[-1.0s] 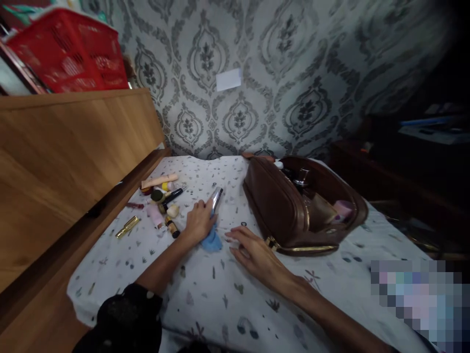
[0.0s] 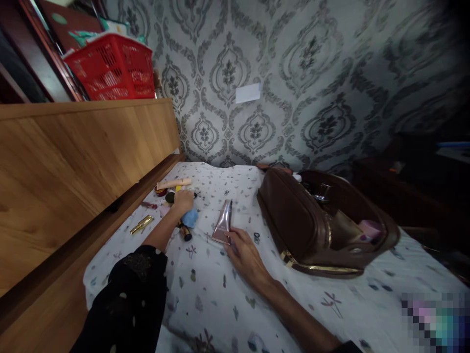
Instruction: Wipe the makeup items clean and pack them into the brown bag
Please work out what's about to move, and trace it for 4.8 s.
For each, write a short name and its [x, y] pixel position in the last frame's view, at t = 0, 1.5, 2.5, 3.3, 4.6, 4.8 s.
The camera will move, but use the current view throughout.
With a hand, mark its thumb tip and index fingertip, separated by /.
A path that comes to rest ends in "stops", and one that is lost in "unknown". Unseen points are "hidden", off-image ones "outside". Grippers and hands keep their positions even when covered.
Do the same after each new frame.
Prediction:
blue cloth: hidden [175, 210] [176, 202] [171, 210] [216, 234] [224, 233]
metallic rose-gold tube: [223, 223] [224, 221] [223, 218] [223, 219] [245, 214] [245, 214]
peach tube: [174, 183] [174, 183] [183, 182] [203, 191] stops
makeup brush with pale wooden handle: hidden hidden hidden [177, 199] [232, 232] [241, 236]
right hand: [228, 244]/[223, 234] [229, 245]/[223, 236] [229, 245]/[222, 237] [230, 246]/[222, 238] [243, 231]/[240, 224] [252, 239]/[248, 239]

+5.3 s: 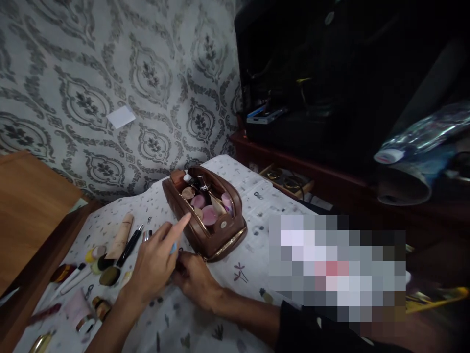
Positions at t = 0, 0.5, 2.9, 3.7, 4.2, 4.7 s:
blue cloth: [173, 249] [182, 243] [194, 254] [194, 255] [189, 262] [158, 267]
left hand: [175, 238]/[188, 216] [178, 234]/[190, 213] [197, 254]/[200, 222] [196, 257]/[199, 221] [194, 262]/[197, 233] [164, 263]/[167, 258]
right hand: [173, 276]/[170, 276] [175, 274]/[162, 265] unknown

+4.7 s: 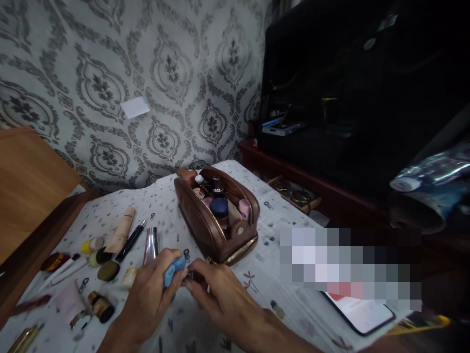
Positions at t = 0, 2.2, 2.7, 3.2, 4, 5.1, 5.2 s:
blue cloth: [173, 270] [154, 262] [164, 274] [145, 280] [139, 297] [63, 273] [62, 274]
makeup brush with pale wooden handle: hidden [179, 281] [180, 282] [174, 284] [161, 248] [162, 254] [162, 254]
left hand: [181, 266]/[181, 260] [143, 232]/[154, 242] [154, 246]/[157, 254] [134, 250]/[148, 261] [132, 285]/[127, 303] [61, 260]/[56, 257] [53, 259]/[49, 254]
right hand: [189, 280]/[188, 290] [205, 285]/[202, 305] [194, 291]/[196, 304] [178, 316]/[187, 317] [164, 277]/[166, 277] [163, 282]/[168, 275] [163, 282]/[169, 277]

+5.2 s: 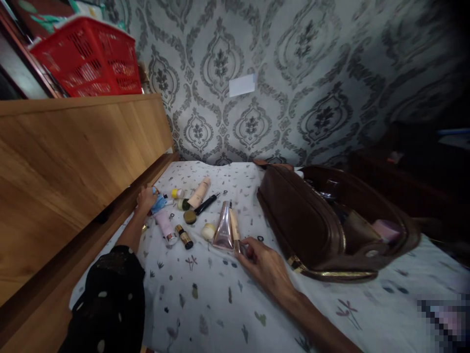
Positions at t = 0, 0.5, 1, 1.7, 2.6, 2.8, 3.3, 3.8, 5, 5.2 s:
blue cloth: [158, 203] [215, 254] [231, 275] [233, 284] [225, 285] [211, 277] [226, 256] [244, 229] [293, 219] [293, 220]
red jar with gold lid: hidden [224, 227] [231, 248] [234, 255] [226, 259] [223, 273] [232, 241] [252, 250] hidden hidden
left hand: [157, 191]/[154, 186] [223, 232]/[224, 212] [232, 257]/[234, 235] [236, 269]/[231, 239] [226, 253]/[225, 247] [226, 235]/[220, 236] [232, 257]/[225, 230] [251, 222]/[247, 213] [276, 215]/[313, 207] [276, 215]/[313, 206]
right hand: [238, 251]/[241, 250] [245, 242]/[234, 234] [247, 249]/[235, 242] [246, 247]/[236, 255] [243, 266]/[226, 255] [247, 292]/[222, 240] [262, 254]/[238, 236] [277, 295]/[261, 231] [304, 194]/[300, 194] [302, 198]/[296, 193]

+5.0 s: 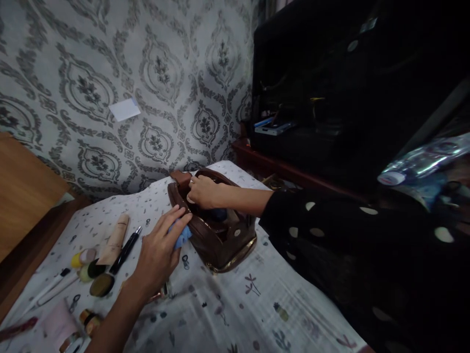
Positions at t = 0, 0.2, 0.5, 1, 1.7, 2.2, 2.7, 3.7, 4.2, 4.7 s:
blue cloth: [183, 236] [183, 237] [183, 237] [182, 238] [183, 238] [171, 251] [129, 297] [93, 270] [74, 281] [76, 284]
green jar with dark lid: [93, 270] [93, 270] [93, 270] [93, 270] [93, 270] [93, 270] [93, 270] hidden hidden [80, 289]
left hand: [171, 239]/[193, 217] [171, 239]/[191, 217] [171, 240]/[190, 217] [172, 240]/[190, 216] [169, 242]/[191, 214] [167, 258]/[177, 229] [128, 298]/[127, 294] [88, 281]/[99, 254] [83, 278]/[73, 273] [83, 285]/[80, 270]
right hand: [196, 200]/[196, 200] [197, 204]/[194, 200] [194, 200]/[195, 201] [196, 201]/[195, 201] [187, 176]/[191, 183] outside [150, 295]/[151, 301] [151, 305]/[147, 310] stops

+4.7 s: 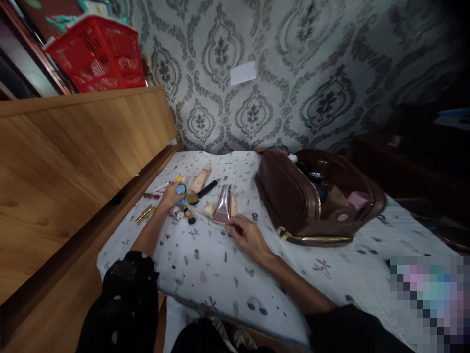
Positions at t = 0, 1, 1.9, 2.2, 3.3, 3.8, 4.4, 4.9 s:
blue cloth: [180, 191] [223, 231] [214, 221] [221, 218] [228, 227] [220, 219] [216, 215] [220, 226]
green jar with dark lid: [182, 195] [233, 228] [235, 222] [238, 218] [245, 224] [233, 221] stops
left hand: [183, 194]/[183, 185] [231, 221]/[228, 217] [218, 211]/[214, 200] [226, 216]/[217, 200] [230, 229]/[227, 212] [220, 209]/[223, 211] [220, 209]/[220, 197] [222, 228]/[218, 212]
right hand: [229, 227]/[225, 228] [225, 236]/[221, 211] [228, 235]/[225, 215] [235, 229]/[232, 215] [232, 227]/[238, 220] [231, 230]/[231, 219] [238, 218]/[236, 215] [239, 223]/[234, 222]

